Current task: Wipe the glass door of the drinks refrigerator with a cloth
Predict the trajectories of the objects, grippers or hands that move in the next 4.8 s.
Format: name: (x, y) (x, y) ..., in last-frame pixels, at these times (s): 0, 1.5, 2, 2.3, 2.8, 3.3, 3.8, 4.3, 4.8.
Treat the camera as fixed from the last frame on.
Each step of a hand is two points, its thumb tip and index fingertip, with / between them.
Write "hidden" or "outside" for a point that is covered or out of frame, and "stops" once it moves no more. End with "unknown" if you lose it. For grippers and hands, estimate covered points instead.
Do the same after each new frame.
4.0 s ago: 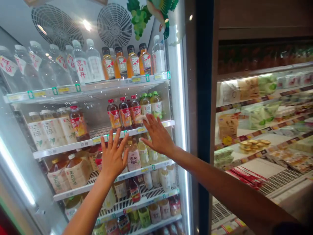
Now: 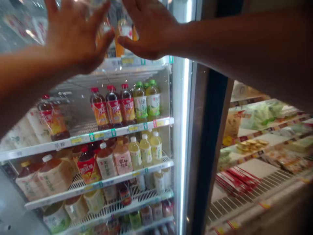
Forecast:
small white cloth: hidden outside outside outside (24, 53) outside (114, 9) outside outside
right hand: (131, 26)/(136, 25) (8, 129)/outside outside (2, 154)/outside (59, 105)/(21, 58) (135, 62)/(139, 1) (120, 56)/outside (27, 11)/outside outside

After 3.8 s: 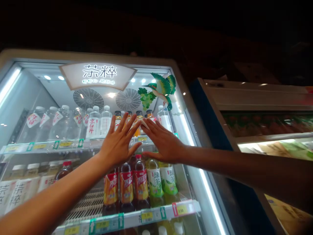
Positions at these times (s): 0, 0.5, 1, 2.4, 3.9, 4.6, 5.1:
small white cloth: (142, 122) (111, 96) (47, 116) (97, 116) (73, 108) (27, 120) (95, 109)
left hand: (140, 143)/(142, 120) (86, 143)/(88, 121) (35, 141)/(39, 117) (89, 138)/(87, 115) (62, 142)/(64, 120) unknown
right hand: (143, 144)/(142, 116) (97, 123)/(108, 102) (40, 134)/(57, 107) (97, 139)/(100, 114) (67, 132)/(76, 107) (25, 143)/(35, 117) (90, 137)/(93, 114)

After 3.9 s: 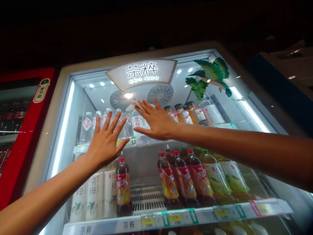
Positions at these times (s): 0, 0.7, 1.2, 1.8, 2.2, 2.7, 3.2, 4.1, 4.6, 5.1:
small white cloth: (133, 105) (97, 121) (153, 103) (219, 109) (210, 98) (130, 122) (101, 116) (157, 173) (193, 172) outside
right hand: (133, 128)/(132, 105) (100, 141)/(100, 118) (153, 132)/(149, 109) (226, 135)/(214, 106) (206, 129)/(200, 102) (136, 142)/(132, 117) (97, 144)/(98, 120) (219, 183)/(222, 153) (241, 214)/(244, 178) (241, 215)/(239, 179)

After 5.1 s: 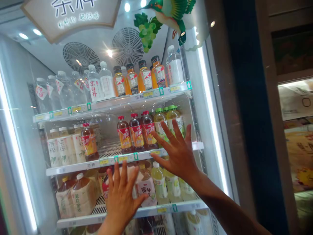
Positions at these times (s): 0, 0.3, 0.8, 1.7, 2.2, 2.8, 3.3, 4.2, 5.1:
small white cloth: (132, 175) (131, 150) (139, 174) (126, 160) (120, 174) (88, 196) (72, 198) (77, 190) (131, 179)
left hand: (144, 177)/(135, 155) (144, 169)/(130, 149) (147, 184)/(136, 168) (141, 173)/(123, 158) (132, 183)/(117, 168) (97, 191)/(84, 173) (78, 202)/(75, 178) (103, 200)/(96, 177) (153, 189)/(150, 165)
right hand: (150, 153)/(151, 132) (153, 164)/(156, 148) (157, 177)/(156, 163) (158, 177)/(158, 167) (159, 179)/(158, 168) (108, 165)/(110, 146) (108, 169)/(112, 149) (112, 172)/(109, 154) (151, 163)/(154, 147)

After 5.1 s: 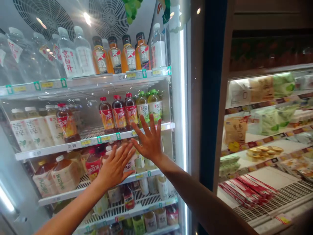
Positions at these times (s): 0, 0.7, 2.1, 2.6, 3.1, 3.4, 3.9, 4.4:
small white cloth: (113, 153) (84, 133) (33, 173) (51, 163) (100, 128) (116, 147) (87, 126) (70, 123)
left hand: (132, 160)/(130, 140) (103, 152)/(88, 132) (45, 184)/(32, 162) (82, 173)/(72, 151) (116, 146)/(105, 126) (123, 153)/(116, 134) (108, 147)/(93, 128) (90, 138)/(66, 118)
right hand: (131, 140)/(133, 124) (132, 139)/(131, 125) (70, 160)/(63, 141) (86, 152)/(75, 136) (128, 142)/(127, 127) (128, 144)/(129, 128) (129, 144)/(130, 129) (101, 132)/(91, 113)

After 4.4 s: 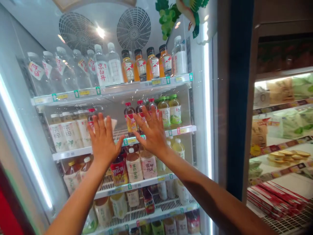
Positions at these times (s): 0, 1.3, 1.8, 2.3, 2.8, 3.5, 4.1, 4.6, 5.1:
small white cloth: (111, 124) (99, 142) (136, 123) (126, 117) (110, 117) (75, 140) (88, 129) (155, 142) (156, 140)
left hand: (125, 139)/(110, 120) (123, 148)/(113, 126) (148, 135)/(141, 112) (140, 134)/(129, 115) (126, 134)/(111, 115) (93, 152)/(74, 135) (108, 146)/(89, 127) (162, 149)/(157, 126) (176, 146)/(172, 123)
right hand: (136, 133)/(135, 115) (126, 132)/(122, 115) (148, 128)/(151, 110) (149, 129)/(156, 110) (135, 132)/(137, 112) (109, 152)/(109, 134) (113, 153)/(112, 134) (167, 130)/(178, 112) unknown

